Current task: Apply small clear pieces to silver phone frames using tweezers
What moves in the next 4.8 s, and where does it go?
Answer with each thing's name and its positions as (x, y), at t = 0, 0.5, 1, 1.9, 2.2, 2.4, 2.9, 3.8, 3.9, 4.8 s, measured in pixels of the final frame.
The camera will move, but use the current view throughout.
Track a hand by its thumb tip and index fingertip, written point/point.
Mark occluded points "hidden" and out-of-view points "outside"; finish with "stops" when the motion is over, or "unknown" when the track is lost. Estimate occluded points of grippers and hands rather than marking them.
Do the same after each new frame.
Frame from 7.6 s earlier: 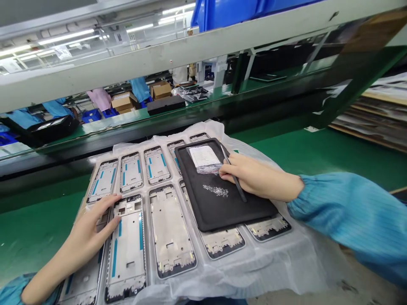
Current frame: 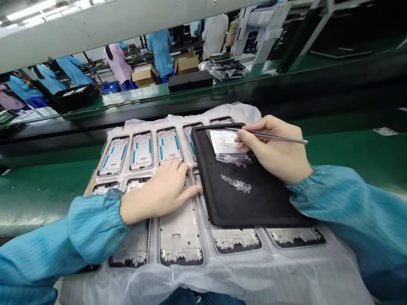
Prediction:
metal tweezers: (272, 136) (307, 132) (311, 161) (309, 158) (323, 158) (300, 182) (242, 187) (184, 164) (183, 166) (189, 167)
silver phone frame: (181, 222) (178, 218) (167, 218) (179, 223) stops
left hand: (202, 186)/(190, 179) (173, 164)/(163, 161) (166, 175)/(171, 169) (171, 176)/(176, 176) (177, 176)/(183, 176) (203, 194)/(208, 190) (199, 199)/(196, 201) (163, 200)/(163, 178) (163, 201)/(164, 180) (164, 201)/(170, 182)
right hand: (236, 134)/(245, 135) (256, 131)/(266, 143) (266, 162)/(272, 169) (260, 162)/(274, 170) (268, 161)/(280, 172) (249, 179)/(262, 194) (200, 199)/(217, 198) (157, 179)/(180, 181) (157, 179)/(177, 181) (163, 178)/(181, 182)

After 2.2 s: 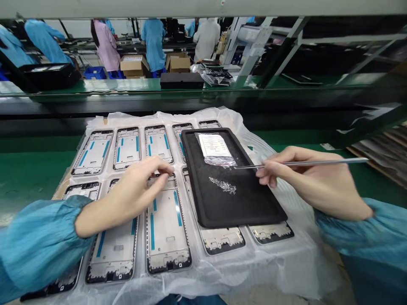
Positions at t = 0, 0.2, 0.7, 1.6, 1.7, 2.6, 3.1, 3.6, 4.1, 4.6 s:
metal tweezers: (302, 164) (290, 185) (242, 188) (179, 162) (177, 163) (182, 165) (182, 166) (238, 164) (300, 161) (288, 179)
black rectangular tray: (228, 177) (228, 177) (228, 177) (228, 177) (228, 177) (228, 177) (228, 177) (228, 177) (228, 177) (220, 181)
left hand: (169, 173)/(174, 174) (197, 193)/(200, 189) (194, 199)/(187, 200) (151, 198)/(151, 175) (151, 199)/(152, 177) (151, 199)/(158, 179) (150, 198)/(158, 180) (149, 196)/(156, 179) (174, 190)/(181, 172) (180, 222)/(182, 195)
right hand: (256, 164)/(263, 174) (243, 180)/(253, 194) (198, 199)/(212, 199) (148, 176)/(171, 179) (147, 176)/(168, 179) (154, 175)/(171, 180) (154, 178)/(171, 181) unknown

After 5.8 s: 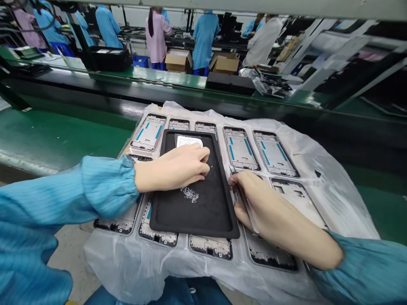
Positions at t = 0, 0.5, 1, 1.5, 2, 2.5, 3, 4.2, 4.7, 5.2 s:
metal tweezers: (245, 202) (274, 197) (312, 191) (325, 232) (305, 287) outside hidden (373, 289) (375, 287) outside
black rectangular tray: (192, 182) (191, 196) stops
silver phone frame: (262, 225) (286, 226) (308, 209) (291, 225) (269, 245) (269, 251) stops
left hand: (203, 174)/(197, 177) (204, 163)/(201, 173) (210, 184)/(216, 187) (218, 190)/(242, 189) (235, 200)/(240, 210) (240, 200)/(260, 194) (255, 218)/(282, 203) (243, 215)/(281, 197) unknown
right hand: (240, 199)/(230, 191) (269, 200)/(255, 182) (311, 197)/(301, 186) (295, 210)/(297, 207) (307, 253)/(277, 227) (301, 276)/(278, 258) unknown

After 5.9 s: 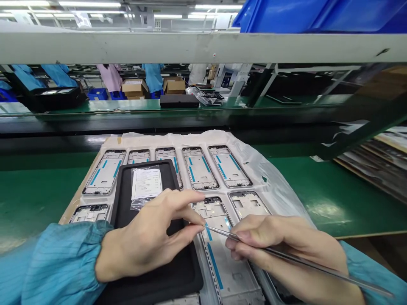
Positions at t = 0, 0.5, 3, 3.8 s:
metal tweezers: (280, 253) (277, 224) (234, 193) (238, 195)
left hand: (197, 225)/(206, 197) (198, 216)/(206, 219) unknown
right hand: (232, 240)/(244, 256) (224, 219)/(243, 233) (210, 206)/(215, 201) (214, 200)/(219, 202)

